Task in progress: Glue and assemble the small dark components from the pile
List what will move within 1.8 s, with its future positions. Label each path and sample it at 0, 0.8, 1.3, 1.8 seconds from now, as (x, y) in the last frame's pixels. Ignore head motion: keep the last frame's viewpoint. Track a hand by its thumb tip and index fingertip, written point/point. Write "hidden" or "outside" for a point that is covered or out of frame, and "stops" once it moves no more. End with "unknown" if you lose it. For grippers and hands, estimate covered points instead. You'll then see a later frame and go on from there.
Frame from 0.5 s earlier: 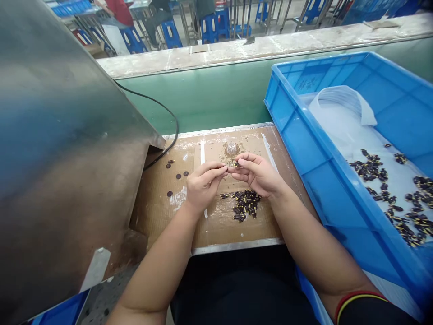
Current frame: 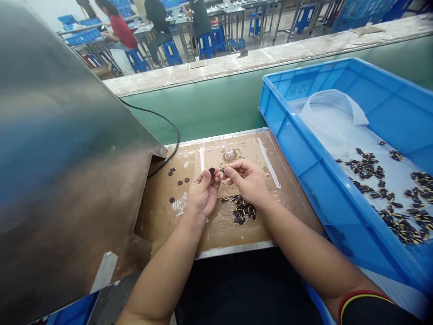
right hand: (225, 171)/(227, 171) (224, 176)/(222, 169) (222, 177)/(219, 171) (222, 178)/(218, 172)

